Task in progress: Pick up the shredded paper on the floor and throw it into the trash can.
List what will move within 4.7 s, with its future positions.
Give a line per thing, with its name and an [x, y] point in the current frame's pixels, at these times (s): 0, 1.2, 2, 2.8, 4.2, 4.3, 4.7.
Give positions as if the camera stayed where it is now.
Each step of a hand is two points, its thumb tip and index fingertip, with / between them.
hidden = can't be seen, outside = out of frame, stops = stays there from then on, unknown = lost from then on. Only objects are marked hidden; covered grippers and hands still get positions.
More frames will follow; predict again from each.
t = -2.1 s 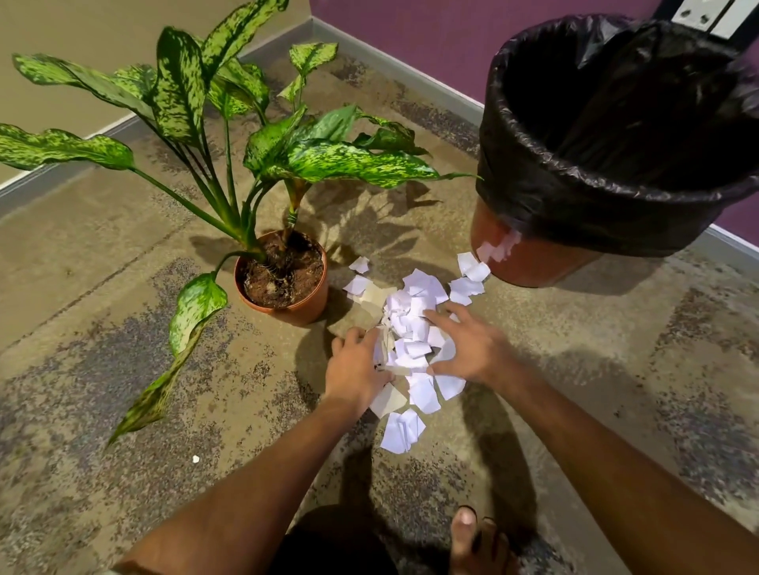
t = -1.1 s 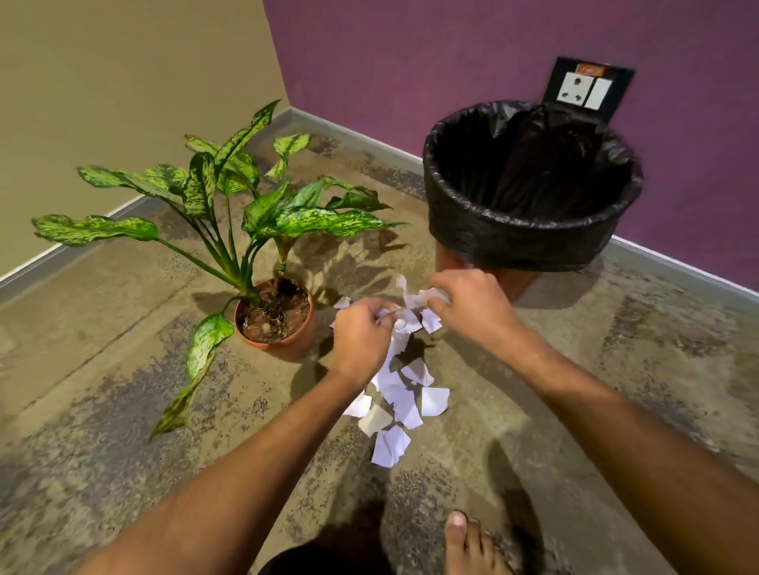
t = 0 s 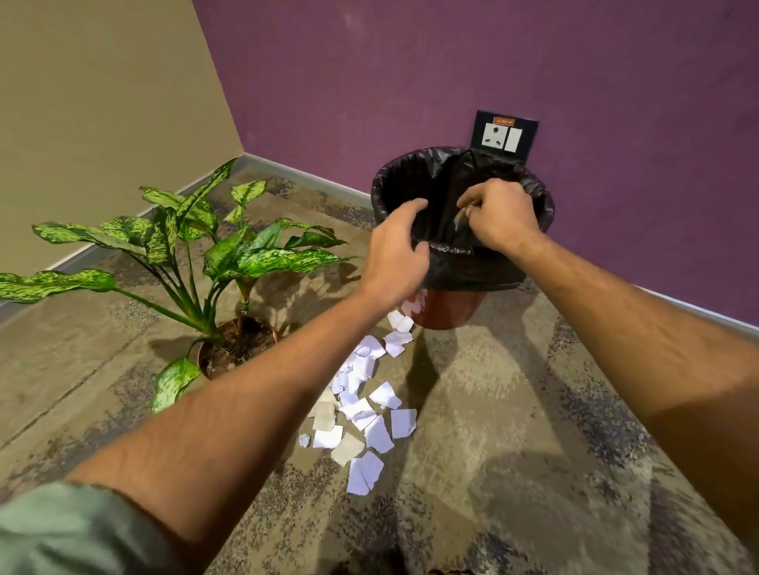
handful of white and cream paper scraps: [362, 432] [354, 438] [356, 424] [443, 210] hidden hidden hidden
handful of white paper scraps: [353, 372] [353, 372] [353, 372] [353, 372] [353, 372] [353, 372] [342, 390]
left hand: [420, 248]/[422, 205] [363, 461]/[328, 417] [347, 432]/[348, 437] [416, 222]/[419, 216] [359, 476]/[360, 441] [358, 480]/[365, 455] [328, 419]/[324, 419]
right hand: [473, 207]/[458, 196] [379, 485]/[352, 410] [384, 432]/[371, 404] [454, 207]/[455, 184] [372, 412]/[351, 377] [362, 423]/[342, 380] [356, 413]/[341, 399]

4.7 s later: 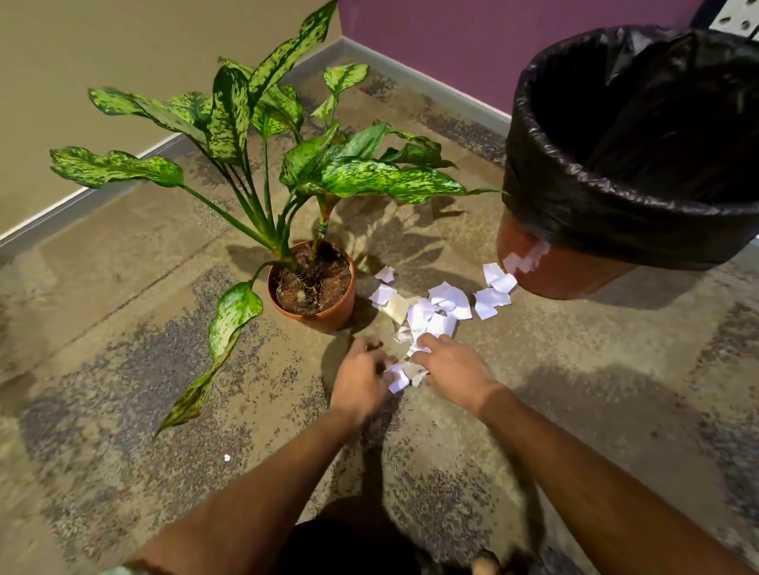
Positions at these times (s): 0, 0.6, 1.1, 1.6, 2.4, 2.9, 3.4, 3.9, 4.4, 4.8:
handful of white paper scraps: [417, 346] [429, 331] [437, 336] [570, 162] hidden hidden hidden hidden hidden hidden
small bunch of white and cream paper scraps: hidden hidden hidden [468, 331] [468, 331] [468, 331] [445, 342] [449, 343] [527, 230] [688, 113]
left hand: [396, 374]/[391, 372] [411, 348]/[413, 346] [427, 337]/[421, 339] [556, 161]/[553, 170] [652, 105]/[645, 67] [440, 362]/[435, 324] [427, 377]/[429, 371] [452, 352]/[444, 341] [510, 252]/[516, 243] [658, 71]/[678, 69]
right hand: [428, 373]/[413, 354] [453, 345]/[440, 298] [464, 349]/[451, 348] [595, 191]/[586, 178] [715, 103]/outside [484, 314]/[456, 273] [456, 334]/[442, 322] [464, 341]/[451, 334] [534, 242]/[520, 228] [694, 119]/[675, 102]

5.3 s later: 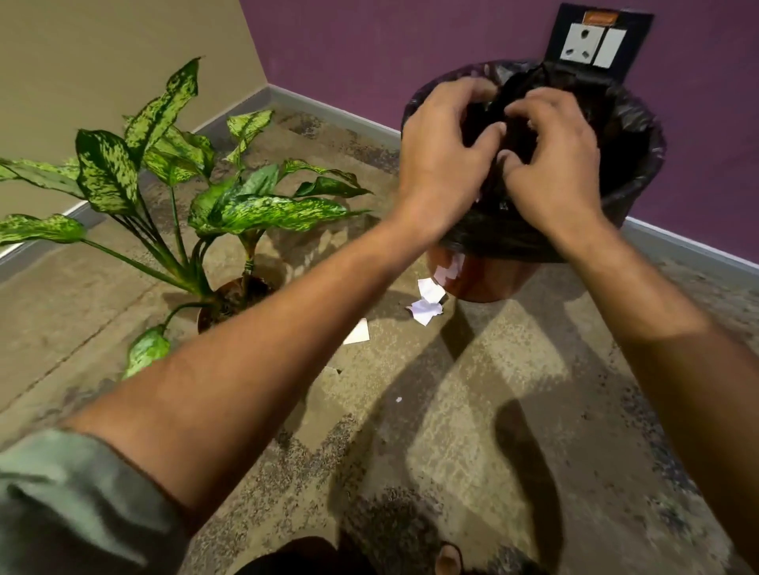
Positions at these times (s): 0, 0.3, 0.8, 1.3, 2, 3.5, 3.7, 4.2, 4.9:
few white and cream paper scraps: [326, 319] [326, 319] [326, 319] [327, 319] [346, 329] [502, 192] hidden hidden hidden
few white paper scraps: [427, 301] [427, 301] [427, 301] [427, 301] [427, 301] [427, 301] [428, 297] [429, 288] [408, 327]
left hand: [491, 137]/[483, 105] [397, 324]/[401, 309] [328, 363]/[322, 320] [320, 345]/[330, 334] [332, 348]/[351, 326] [474, 184]/[491, 176] [444, 250]/[455, 221] [388, 394]/[394, 382] [374, 394]/[377, 397]
right hand: [500, 150]/[506, 108] [401, 250]/[386, 239] [375, 329]/[327, 303] [357, 332]/[329, 317] [392, 349]/[373, 343] [516, 172]/[539, 86] [475, 187]/[474, 131] [403, 320]/[397, 294] [418, 328]/[402, 323]

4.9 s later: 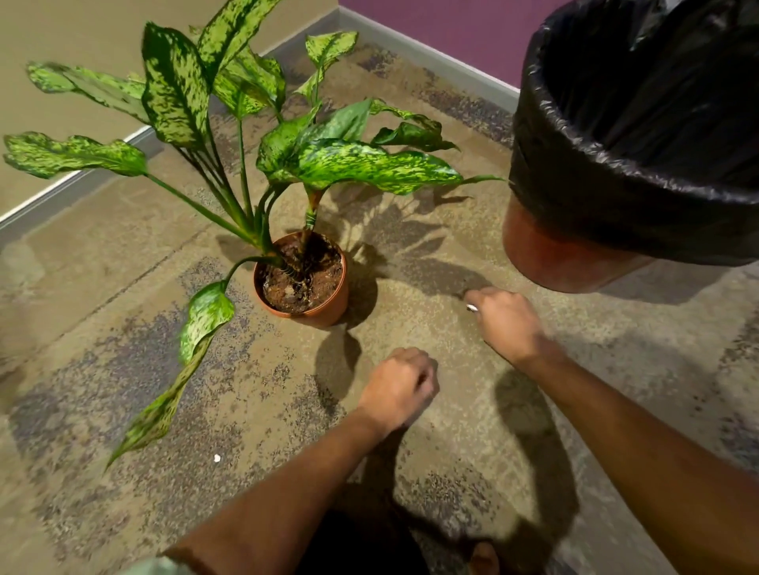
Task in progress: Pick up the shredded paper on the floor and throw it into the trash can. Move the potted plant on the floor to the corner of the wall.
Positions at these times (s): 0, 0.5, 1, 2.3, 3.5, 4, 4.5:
few white paper scraps: [473, 308] [383, 350] [272, 409] hidden hidden hidden hidden
left hand: [431, 377]/[433, 380] [242, 437]/[252, 427] [207, 458]/[220, 441] [498, 215]/[513, 224] [233, 443]/[238, 416] [220, 470]/[199, 432] [194, 475]/[165, 435]
right hand: [486, 312]/[468, 303] [392, 356]/[370, 350] [288, 392]/[256, 392] [515, 199]/[501, 162] [346, 392]/[343, 373] [252, 446]/[236, 430] [242, 441]/[225, 430]

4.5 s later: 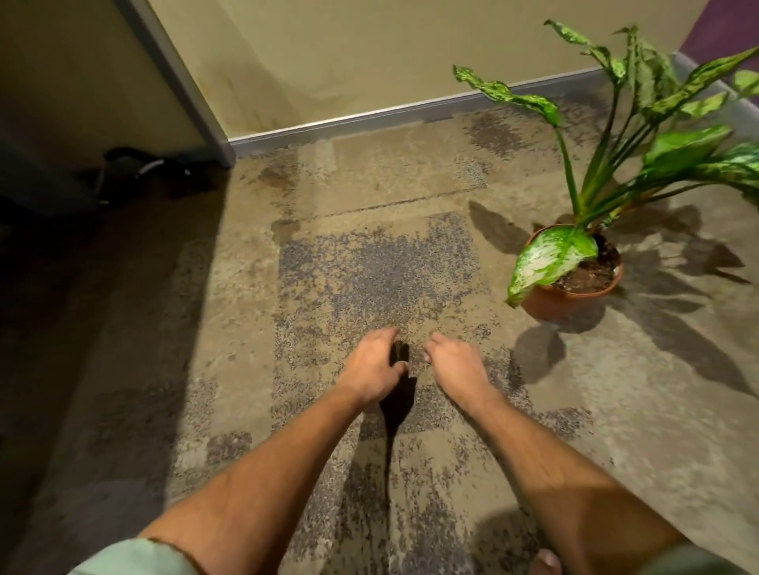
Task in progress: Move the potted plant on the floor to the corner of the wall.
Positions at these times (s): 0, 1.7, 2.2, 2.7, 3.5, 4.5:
potted plant with variegated leaves: [581, 231] [581, 231] [581, 231] [573, 233] [642, 16] hidden
left hand: [407, 361]/[397, 320] [498, 277]/[493, 264] [517, 278]/[512, 276] [534, 270]/[547, 275] [566, 80]/[602, 94] unknown
right hand: [433, 361]/[422, 346] [681, 338]/[668, 330] [629, 273]/[607, 276] [622, 264]/[576, 267] [740, 77]/[652, 88] unknown

